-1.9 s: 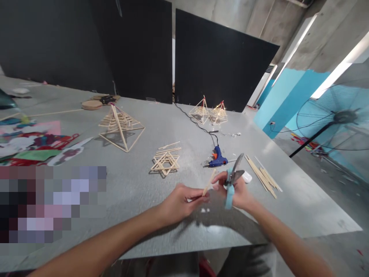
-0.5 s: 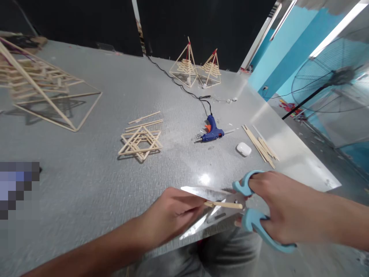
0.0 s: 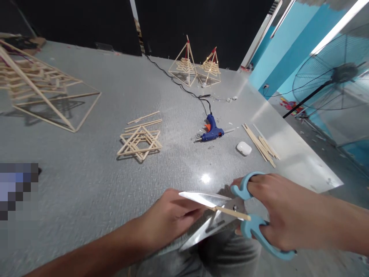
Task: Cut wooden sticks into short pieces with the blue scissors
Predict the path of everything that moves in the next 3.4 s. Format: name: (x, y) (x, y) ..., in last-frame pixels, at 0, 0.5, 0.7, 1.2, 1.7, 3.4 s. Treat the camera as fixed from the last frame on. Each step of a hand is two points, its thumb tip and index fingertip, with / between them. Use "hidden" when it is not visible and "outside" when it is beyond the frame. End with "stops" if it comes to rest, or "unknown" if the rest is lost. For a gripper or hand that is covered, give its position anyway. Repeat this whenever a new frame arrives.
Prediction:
thin wooden stick: (226, 211) (226, 209) (226, 209) (225, 208) (225, 208) (224, 199)
short wooden stick: (211, 209) (210, 207) (211, 208) (210, 207) (210, 207) (194, 195)
left hand: (206, 211)/(209, 224) (208, 211)/(211, 224) (207, 211)/(207, 225) (208, 210)/(206, 226) (209, 209)/(207, 224) (203, 199)/(211, 206)
right hand: (257, 220)/(252, 213) (258, 221)/(241, 207) stops

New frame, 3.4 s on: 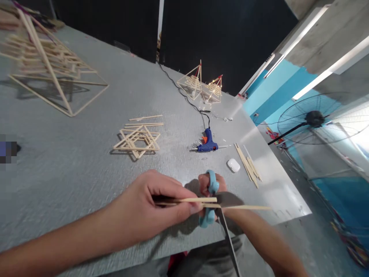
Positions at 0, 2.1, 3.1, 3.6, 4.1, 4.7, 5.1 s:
blue-handled scissors: hidden hidden (220, 206) (218, 207) (215, 208) (251, 179) (247, 175)
thin wooden stick: (216, 206) (215, 209) (215, 210) (220, 210) (215, 222) (210, 194) (204, 189)
short wooden stick: (189, 200) (199, 236) (201, 237) (196, 214) (193, 201) (183, 187) (191, 185)
left hand: (198, 204)/(203, 213) (176, 217)/(201, 211) (187, 216)/(202, 209) (195, 212)/(207, 223) (209, 213)/(181, 235) (205, 193)/(181, 210) (205, 193)/(201, 204)

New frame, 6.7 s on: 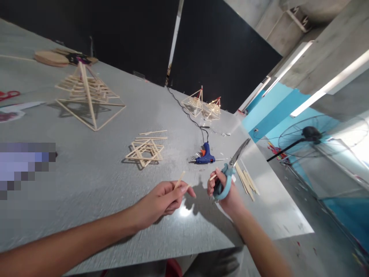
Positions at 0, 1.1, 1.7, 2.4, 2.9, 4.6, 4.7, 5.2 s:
blue-handled scissors: (229, 168) (246, 157) (201, 188) (198, 195) hidden (198, 194) stops
thin wooden stick: hidden (186, 181) (182, 188) (179, 198) (177, 202) (176, 200) stops
short wooden stick: (178, 183) (176, 181) (168, 206) (154, 226) (153, 231) (154, 225) stops
left hand: (192, 185)/(192, 199) (183, 184)/(188, 185) (178, 191)/(186, 185) (172, 196)/(184, 191) (171, 202)/(184, 198) (169, 198)/(180, 190) (169, 198)/(179, 189) (167, 195)/(179, 188)
right hand: (216, 168)/(210, 178) (233, 159)/(234, 165) (200, 190)/(194, 186) (201, 199)/(197, 202) unknown

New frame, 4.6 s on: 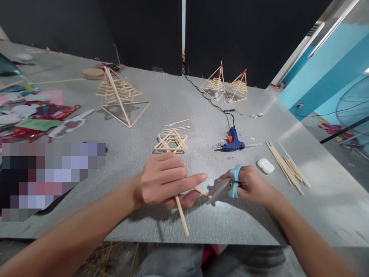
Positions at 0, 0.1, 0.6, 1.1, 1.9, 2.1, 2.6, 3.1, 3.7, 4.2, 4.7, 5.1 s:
blue-handled scissors: (227, 183) (227, 182) (228, 181) (229, 184) (240, 164) (240, 162) (234, 157) (227, 153) (244, 149) (253, 156) (253, 156) (250, 156)
thin wooden stick: (201, 192) (200, 190) (200, 191) (200, 192) hidden hidden hidden (179, 121) (176, 123) stops
short wooden stick: (182, 215) (182, 213) (181, 214) (182, 214) (179, 157) (179, 163) (196, 143) (203, 143) (214, 145) (228, 178) (235, 178) (233, 177)
left hand: (194, 188)/(205, 180) (194, 188)/(205, 179) (193, 185)/(204, 178) (192, 186)/(203, 179) (199, 156)/(178, 171) (204, 162)/(182, 174) (199, 147)/(194, 152) (189, 125)/(181, 123) (223, 136)/(209, 153) (235, 178)/(232, 181) (234, 186)/(236, 190) (233, 184)/(236, 187)
right hand: (230, 186)/(225, 188) (230, 185)/(225, 188) (231, 186)/(231, 190) (230, 187)/(226, 189) (224, 166)/(228, 178) (223, 167)/(229, 178) (224, 164)/(224, 171) (222, 161)/(225, 169) (232, 152)/(226, 161) (238, 153)/(231, 162) (232, 153)/(229, 163) (230, 154)/(227, 163)

